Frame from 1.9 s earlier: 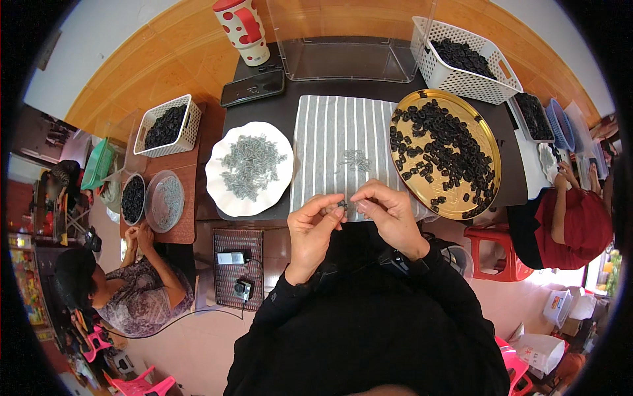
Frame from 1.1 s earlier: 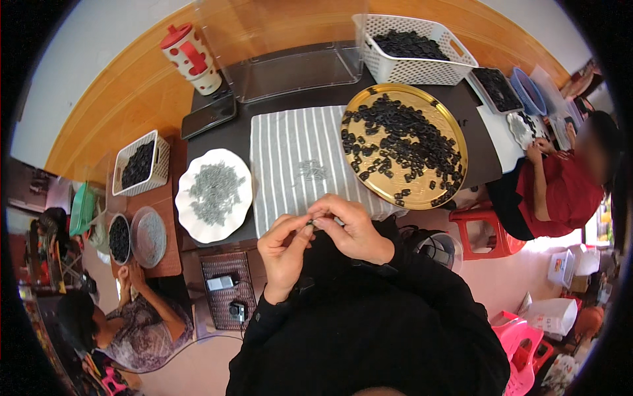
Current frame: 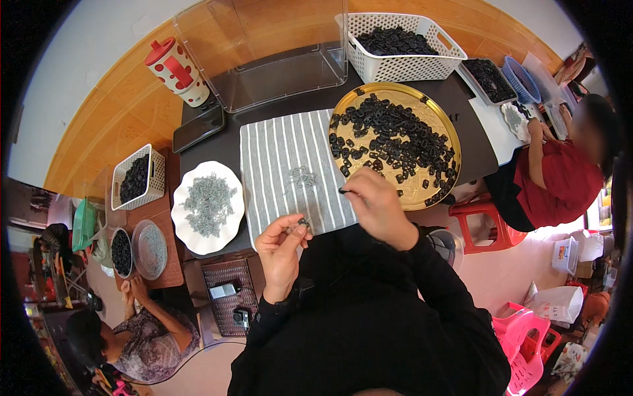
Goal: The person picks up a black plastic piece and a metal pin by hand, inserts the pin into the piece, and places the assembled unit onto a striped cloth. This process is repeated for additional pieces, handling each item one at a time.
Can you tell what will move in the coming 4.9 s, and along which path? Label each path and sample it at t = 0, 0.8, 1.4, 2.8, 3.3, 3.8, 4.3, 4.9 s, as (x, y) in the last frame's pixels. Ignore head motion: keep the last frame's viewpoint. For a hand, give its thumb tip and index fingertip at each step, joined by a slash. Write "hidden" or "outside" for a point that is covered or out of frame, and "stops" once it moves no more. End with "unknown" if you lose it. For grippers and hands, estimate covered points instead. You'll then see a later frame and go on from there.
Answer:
small black plastic piece: (303, 223) (300, 224) (308, 220) (329, 212) (327, 216) (320, 223) (318, 223) (317, 218)
black oval plastic shell: (342, 191) (331, 206) (322, 217) hidden (294, 215) (304, 215) (306, 214) (313, 214)
left hand: (302, 227)/(301, 215) (299, 230)/(297, 214) (307, 224)/(306, 216) (293, 211)/(294, 205) (295, 220)/(287, 213) (297, 221)/(299, 206) (300, 221)/(299, 207) (319, 227)/(309, 208)
right hand: (354, 197)/(351, 191) (336, 211)/(328, 203) (327, 221)/(325, 216) (333, 207)/(329, 203) (331, 210)/(326, 205) (326, 219)/(323, 213) stops

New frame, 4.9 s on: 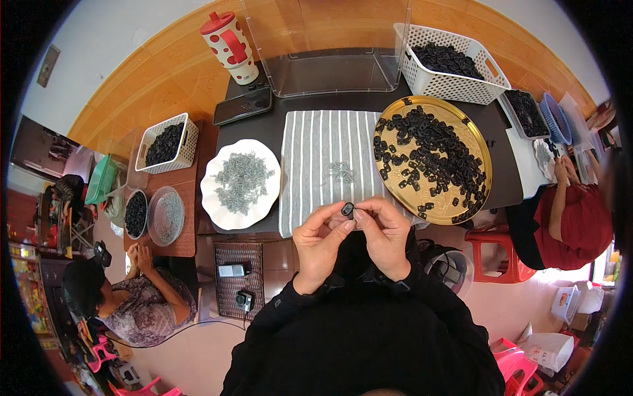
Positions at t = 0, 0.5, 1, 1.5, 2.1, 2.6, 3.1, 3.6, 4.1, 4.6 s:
small black plastic piece: (350, 214) (351, 218) (350, 226) (357, 232) hidden hidden hidden hidden hidden hidden
black oval plastic shell: (347, 209) (349, 213) (350, 222) (357, 229) hidden hidden hidden hidden hidden hidden
black oval plastic shell: hidden hidden hidden hidden hidden hidden hidden (351, 221) (324, 219) (320, 208)
left hand: (350, 223)/(344, 203) (351, 226)/(347, 204) (349, 231)/(348, 213) (351, 238)/(352, 215) (342, 232)/(343, 215) (350, 235)/(352, 219) (352, 236)/(354, 222) (354, 225)/(359, 211) (337, 208)/(336, 203) (325, 212)/(327, 202)
right hand: (357, 212)/(357, 208) (356, 223)/(350, 201) (354, 231)/(351, 215) (364, 234)/(361, 226) (397, 202)/(390, 196) (432, 178)/(431, 169) (422, 163)/(418, 155) (364, 219)/(368, 213) (438, 197)/(433, 185) (423, 179)/(422, 173)

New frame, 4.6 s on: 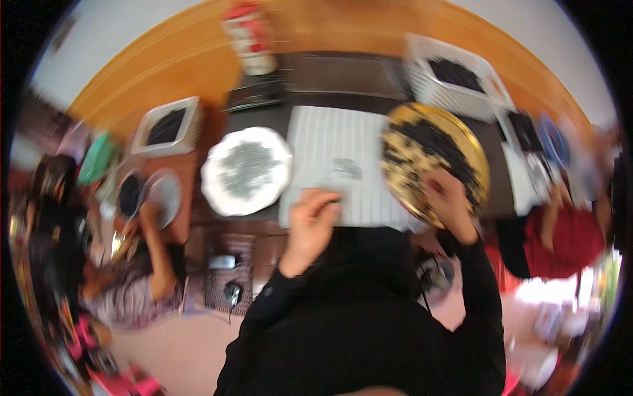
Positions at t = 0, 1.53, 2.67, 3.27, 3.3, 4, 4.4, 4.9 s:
black oval plastic shell: (336, 200) (340, 187) stops
small black plastic piece: hidden hidden hidden (353, 201) (353, 201) (357, 204) (366, 207) (361, 213)
small metal pin: hidden hidden hidden hidden hidden (374, 205) (369, 205) (360, 209)
left hand: (334, 208)/(338, 197) (371, 237)/(373, 229) (345, 208)/(349, 199) (339, 207)/(343, 194) (338, 207)/(341, 194) (353, 205)/(352, 199) (357, 209)/(366, 199) (355, 215)/(353, 189)
right hand: (428, 187)/(427, 181) (427, 200)/(427, 194) (367, 196)/(365, 180) (364, 196)/(362, 181) (367, 197)/(365, 182) (379, 204)/(376, 203) (377, 202)/(373, 203) (367, 208)/(365, 209)

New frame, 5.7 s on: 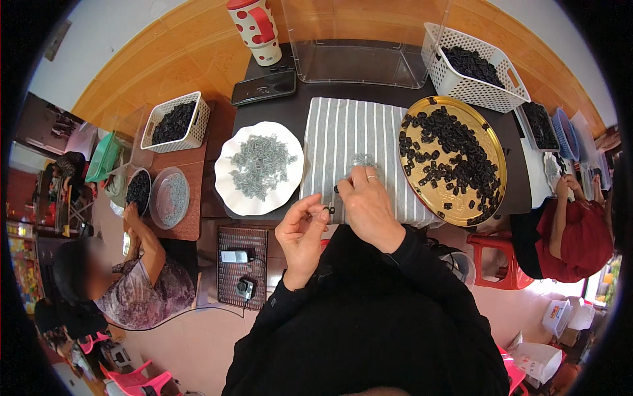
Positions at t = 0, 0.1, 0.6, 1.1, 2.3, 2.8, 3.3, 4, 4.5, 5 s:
black oval plastic shell: (336, 189) (341, 191) (362, 199) (386, 208) (385, 210) (386, 210) (386, 211) (385, 209) (392, 216) (394, 222)
small black plastic piece: (330, 210) (332, 209) (349, 214) (373, 221) (375, 219) (376, 219) (375, 219) (375, 218) (377, 218) (378, 224)
left hand: (324, 213)/(316, 194) (326, 213)/(319, 193) (344, 215)/(341, 198) (366, 223)/(370, 201) (366, 221)/(369, 200) (367, 221)/(369, 200) (366, 219)/(370, 201) (367, 217)/(367, 199) (370, 224)/(373, 204) (372, 229)/(375, 211)
right hand: (350, 197)/(349, 191) (351, 196)/(351, 191) (379, 209)/(375, 203) (384, 207)/(378, 202) (381, 206)/(375, 204) (382, 204)/(376, 202) (381, 207)/(378, 207) (379, 211)/(376, 203) (377, 224)/(379, 205) (378, 230)/(382, 210)

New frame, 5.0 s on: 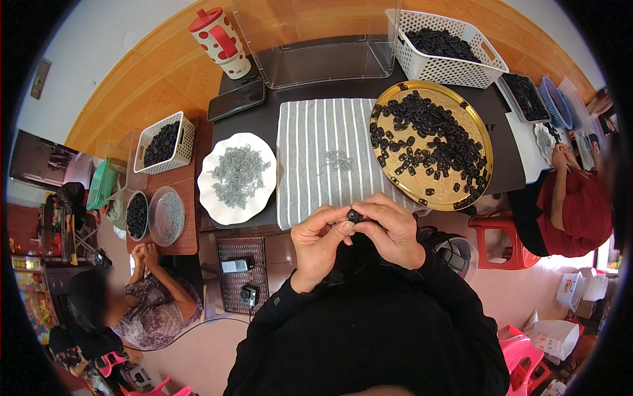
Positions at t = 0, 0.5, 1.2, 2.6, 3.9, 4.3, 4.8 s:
left hand: (349, 225)/(350, 207) (351, 229)/(350, 211) (352, 231)/(354, 216) (357, 226)/(360, 210) (335, 215)/(337, 203) stops
right hand: (356, 225)/(355, 205) (356, 228)/(358, 209) (356, 231)/(359, 217) (412, 168)/(410, 162) (396, 177)/(394, 178) (403, 176)/(401, 176) (405, 174)/(403, 173)

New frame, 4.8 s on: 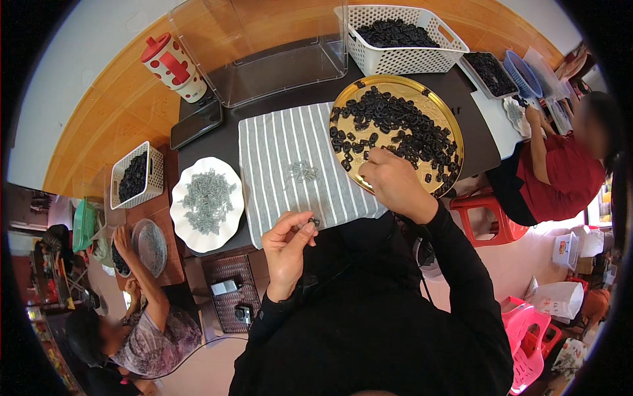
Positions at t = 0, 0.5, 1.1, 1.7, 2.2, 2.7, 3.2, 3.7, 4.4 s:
small black plastic piece: (315, 222) (313, 219) (316, 222) (326, 225) (325, 225) (326, 229) (301, 224) (310, 219) (313, 220)
black oval plastic shell: hidden hidden hidden hidden hidden hidden hidden (369, 184) (355, 179)
left hand: (311, 227)/(311, 214) (311, 224)/(310, 210) (314, 226)/(314, 213) (322, 231)/(319, 213) (324, 234)/(320, 215) (323, 232)/(320, 216) (299, 227)/(293, 205) (306, 223)/(304, 204) (309, 225)/(307, 207)
right hand: (372, 174)/(370, 173) (375, 176)/(373, 171) (373, 172)/(372, 166) (335, 220)/(328, 216) (329, 220)/(322, 215) (331, 223)/(323, 220) (326, 197)/(325, 191) (380, 182)/(372, 174) (360, 186)/(349, 179)

